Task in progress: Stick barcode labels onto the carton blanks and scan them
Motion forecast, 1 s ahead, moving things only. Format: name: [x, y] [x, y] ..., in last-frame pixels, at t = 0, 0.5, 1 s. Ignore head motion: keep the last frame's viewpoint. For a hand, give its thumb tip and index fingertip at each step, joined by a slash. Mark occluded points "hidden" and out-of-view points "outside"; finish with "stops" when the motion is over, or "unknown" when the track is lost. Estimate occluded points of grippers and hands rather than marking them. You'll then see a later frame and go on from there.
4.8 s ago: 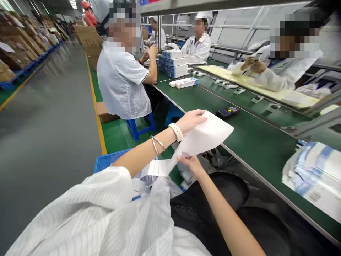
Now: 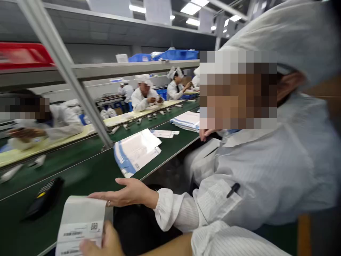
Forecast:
white strip of barcode labels: hidden [138, 190] [140, 200]
right hand: [117, 182]/[92, 202] [164, 166]/[156, 161] [170, 163]/[163, 163]

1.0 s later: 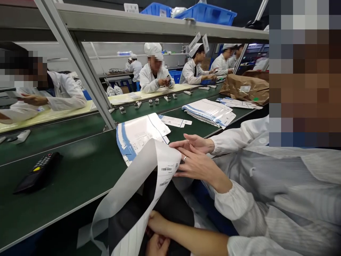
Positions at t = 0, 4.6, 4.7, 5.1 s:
white strip of barcode labels: [140, 196] outside outside outside
left hand: [170, 231]/[169, 233] [192, 213]/[187, 197] [195, 240]/[190, 222] [195, 252]/[189, 233]

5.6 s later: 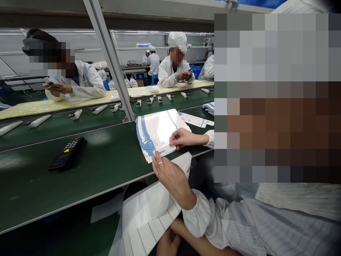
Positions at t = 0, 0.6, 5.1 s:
white strip of barcode labels: [149, 217] [150, 217] [143, 192]
left hand: [180, 225]/[180, 216] [181, 231]/[180, 226] [165, 210]/[164, 202]
right hand: [154, 175]/[153, 165] [161, 170]/[150, 162] [157, 155]/[149, 146]

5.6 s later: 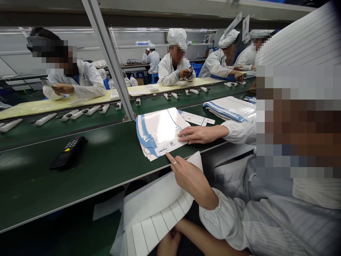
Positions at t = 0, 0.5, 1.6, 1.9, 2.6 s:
white strip of barcode labels: [156, 212] [159, 204] [168, 211] [157, 215] [158, 195]
left hand: [179, 231]/[176, 218] [176, 230]/[174, 220] [159, 201]/[157, 190] [208, 190]/[202, 178] [149, 173]/[150, 175]
right hand: [175, 172]/[166, 169] [195, 179]/[184, 174] [188, 196]/[189, 194] [188, 185]/[173, 196] [210, 202]/[202, 195]

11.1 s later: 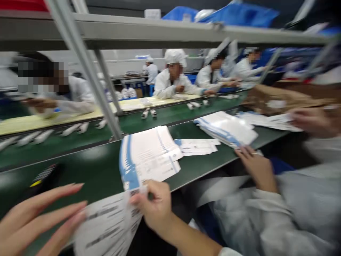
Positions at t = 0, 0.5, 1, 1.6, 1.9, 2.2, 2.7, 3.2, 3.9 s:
white strip of barcode labels: [109, 224] [146, 196] [152, 199] [131, 216] [131, 226] [141, 239] [143, 228] [143, 228] [155, 245]
single barcode label: hidden hidden hidden [144, 197] [144, 197] [145, 197] [148, 190] [156, 179] [166, 168]
right hand: [129, 202]/[148, 206] [150, 208]/[147, 194] [161, 197]/[160, 198] [154, 199]/[158, 208] [161, 200]/[161, 203] [175, 209]/[176, 205] [160, 187]/[161, 184] [164, 177]/[167, 176] [175, 166]/[179, 163]

